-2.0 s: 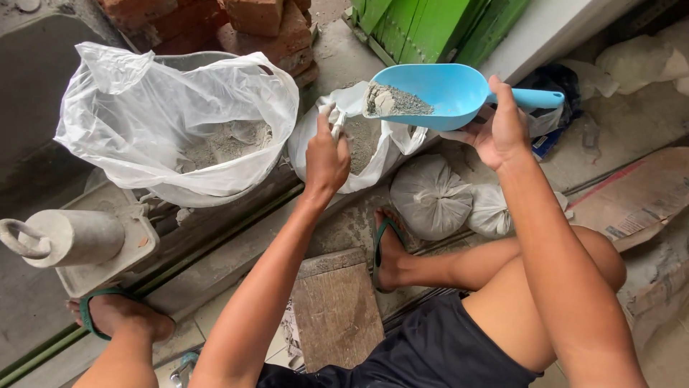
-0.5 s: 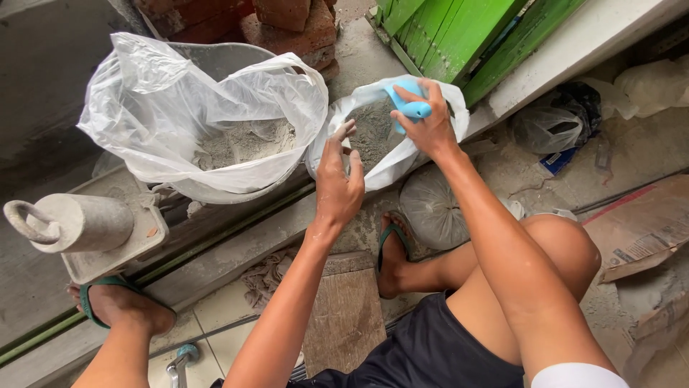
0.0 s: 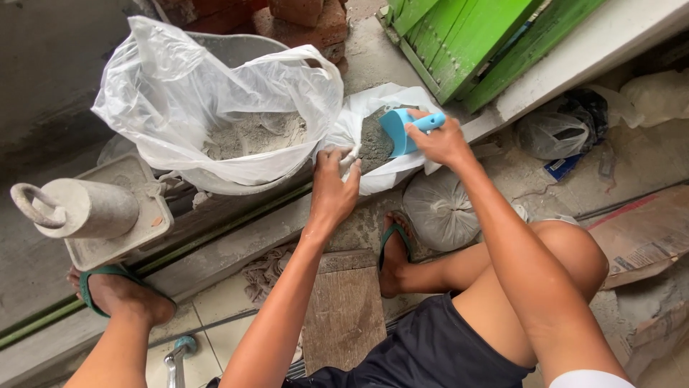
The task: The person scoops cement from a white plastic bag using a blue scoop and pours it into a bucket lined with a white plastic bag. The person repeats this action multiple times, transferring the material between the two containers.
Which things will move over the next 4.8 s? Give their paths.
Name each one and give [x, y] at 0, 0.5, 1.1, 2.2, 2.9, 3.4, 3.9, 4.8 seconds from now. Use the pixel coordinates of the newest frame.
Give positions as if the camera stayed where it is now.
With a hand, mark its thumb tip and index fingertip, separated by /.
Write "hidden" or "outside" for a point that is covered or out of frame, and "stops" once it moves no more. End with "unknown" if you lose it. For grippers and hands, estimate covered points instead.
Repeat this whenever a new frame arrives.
blue plastic scoop: [403, 129] [401, 122] [402, 129] [488, 93] [312, 9] [266, 44] [328, 37] [325, 89]
small white plastic bag: [377, 138] [382, 131] [379, 130] [373, 154] stops
left hand: [362, 164]/[356, 152] [359, 149]/[361, 131] [355, 129]/[357, 121] [374, 146]/[359, 109] outside [24, 50]/[146, 16] outside [184, 97]/[208, 3]
right hand: [406, 125]/[409, 111] [401, 119]/[403, 104] [426, 125]/[422, 118] [567, 108]/[533, 101] outside/[366, 3] [346, 14]/outside [411, 15]/[355, 11] [354, 70]/[344, 47]

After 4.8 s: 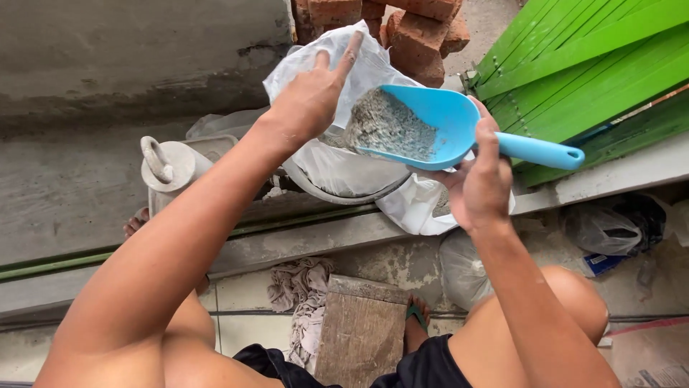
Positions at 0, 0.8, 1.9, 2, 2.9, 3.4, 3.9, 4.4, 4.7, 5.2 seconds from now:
blue plastic scoop: [441, 129] [418, 117] [392, 118] [391, 120] [516, 101] [541, 199] [480, 186] [458, 195] [459, 197] [468, 189]
large white plastic bag: [339, 113] [331, 112] [335, 128] [334, 130] [340, 124] stops
small white plastic bag: [431, 202] [431, 202] [431, 202] [431, 202] [431, 202] [448, 185] [438, 182] [438, 185] stops
left hand: [307, 101]/[360, 34] [341, 156]/[345, 38] [332, 191]/[332, 67] [333, 192]/[334, 71] [361, 114]/[360, 104] [460, 201]/[450, 193] [403, 196]/[404, 168] [394, 196]/[400, 187] [397, 188]/[397, 182] [436, 148]/[431, 138]
right hand: [481, 122]/[467, 99] [445, 114]/[443, 86] [380, 122]/[376, 92] [377, 125]/[375, 94] [581, 114]/[579, 77] [565, 200]/[578, 185] [479, 187]/[495, 173] [462, 190]/[475, 182] [471, 194]/[479, 190] [489, 201]/[493, 196]

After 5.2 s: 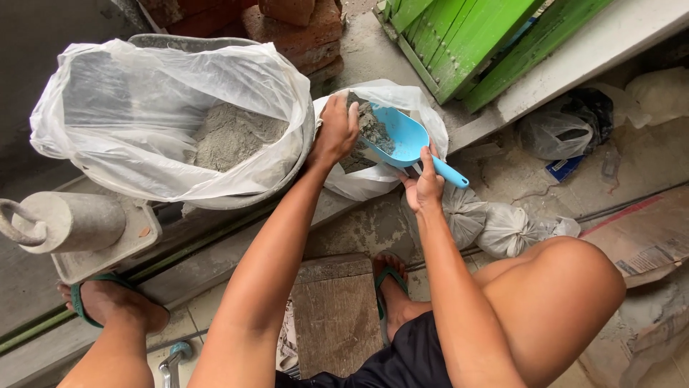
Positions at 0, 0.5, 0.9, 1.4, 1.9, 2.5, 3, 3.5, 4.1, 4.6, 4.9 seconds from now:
blue plastic scoop: [403, 138] [407, 136] [435, 113] [383, 22] [285, 101] [241, 100] [246, 83] [243, 93] [252, 107] [233, 117] [244, 102]
large white plastic bag: [178, 123] [178, 123] [178, 123] [178, 123] [178, 123] [190, 125] [194, 136] [198, 129] [237, 136] [252, 128] [234, 122]
left hand: [357, 105]/[351, 94] [351, 86]/[353, 88] [340, 69]/[346, 60] [143, 10]/outside [106, 49]/[156, 82] [138, 50]/[123, 34] [164, 120]/[139, 72] [245, 190]/[260, 191] [217, 88]/[208, 70] [225, 6]/[222, 12] [182, 134]/[108, 105]
right hand: [425, 146]/[431, 138] [434, 145]/[437, 136] [474, 127]/[466, 125] [464, 31]/[435, 17] [329, 92]/[315, 68] [259, 91]/[263, 54] [265, 71]/[267, 33] [259, 77]/[259, 41] [262, 88]/[259, 56] [247, 112]/[237, 70] [254, 121]/[236, 72]

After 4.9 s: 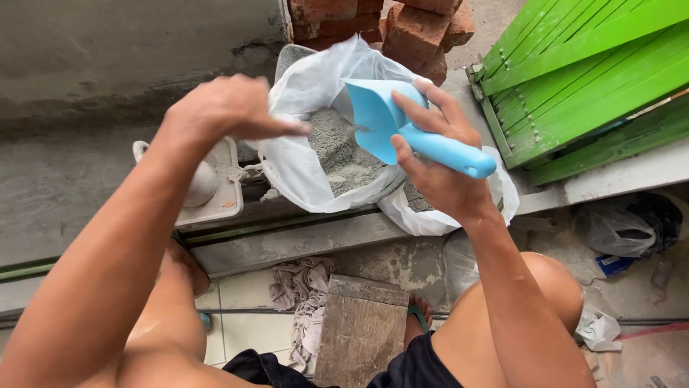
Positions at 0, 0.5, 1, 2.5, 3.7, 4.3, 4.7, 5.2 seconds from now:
blue plastic scoop: [393, 122] [364, 140] [364, 139] [469, 161] [461, 173] [479, 181] [499, 179] [555, 137]
large white plastic bag: [334, 131] [345, 121] [333, 128] [326, 123] stops
small white plastic bag: [444, 194] [444, 194] [444, 194] [452, 175] [446, 176] [444, 179] [442, 189] [442, 189]
left hand: [314, 131]/[260, 92] [276, 70]/[272, 105] [269, 64]/[263, 91] [416, 177]/[417, 153] [426, 156]/[410, 140] [432, 137]/[433, 130] [444, 133]/[445, 149] [462, 71]/[472, 85]
right hand: [395, 139]/[396, 97] [361, 151]/[361, 118] [363, 163]/[349, 134] [459, 168]/[468, 147] [481, 169]/[487, 165] [509, 189]/[507, 180] [542, 190]/[532, 182] [629, 158]/[587, 135]

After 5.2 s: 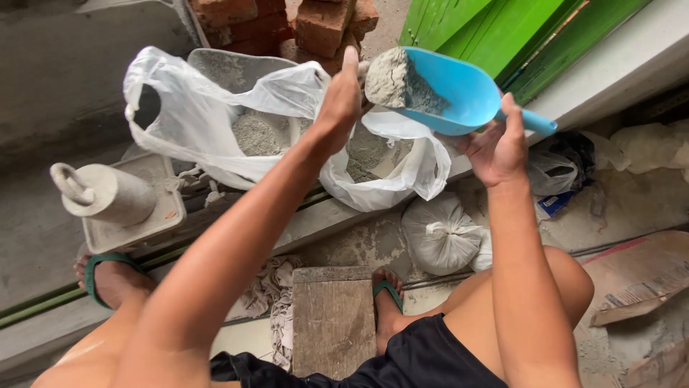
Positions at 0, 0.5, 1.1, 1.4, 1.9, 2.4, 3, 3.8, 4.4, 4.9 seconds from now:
blue plastic scoop: [452, 94] [368, 53] [331, 82] [330, 100] [322, 95] [324, 93] [311, 94] [280, 128] [295, 112] [272, 117]
large white plastic bag: [231, 119] [231, 119] [218, 118] [210, 123] [242, 109] [254, 119] [248, 118] [263, 127] [267, 124] [254, 112]
left hand: [349, 47]/[372, 62] [243, 89]/[260, 108] [225, 133]/[220, 73] [198, 130]/[196, 58] [245, 129]/[235, 91] [252, 147]/[220, 104] [218, 112]/[216, 135] [279, 69]/[305, 34] [290, 23]/[296, 29] [237, 173]/[251, 156]
right hand: [508, 98]/[479, 87] [428, 50]/[407, 49] [380, 70]/[356, 69] [370, 79]/[342, 70] [350, 94]/[351, 74] [355, 82]/[349, 62] [339, 82]/[334, 63] [283, 146]/[268, 117] [297, 143]/[280, 113] [293, 124]/[281, 90]

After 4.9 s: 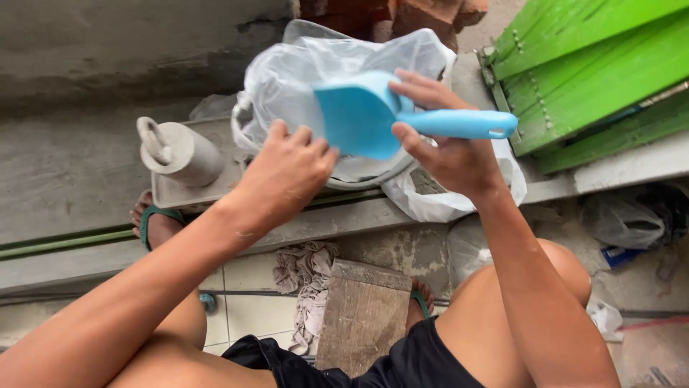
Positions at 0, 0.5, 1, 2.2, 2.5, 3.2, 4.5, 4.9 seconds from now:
blue plastic scoop: [375, 115] [357, 123] [356, 118] [360, 112] [395, 97] [551, 162] [475, 176] [462, 168]
large white plastic bag: [339, 97] [346, 111] [338, 110] [339, 108] [328, 109] [330, 101] stops
small white plastic bag: [450, 181] [450, 181] [450, 181] [450, 181] [450, 181] [473, 180] [454, 167] [462, 164]
left hand: [312, 161]/[331, 146] [306, 134]/[254, 71] [261, 100]/[276, 94] [269, 94]/[283, 93] [271, 99]/[277, 90] [443, 209]/[440, 200] [432, 220]/[431, 210] [419, 195]/[422, 163]
right hand: [395, 129]/[392, 88] [369, 135]/[359, 104] [367, 145]/[342, 129] [369, 144]/[348, 134] [404, 121]/[403, 92] [593, 169]/[597, 150] [484, 172]/[492, 164] [479, 160]/[486, 157]

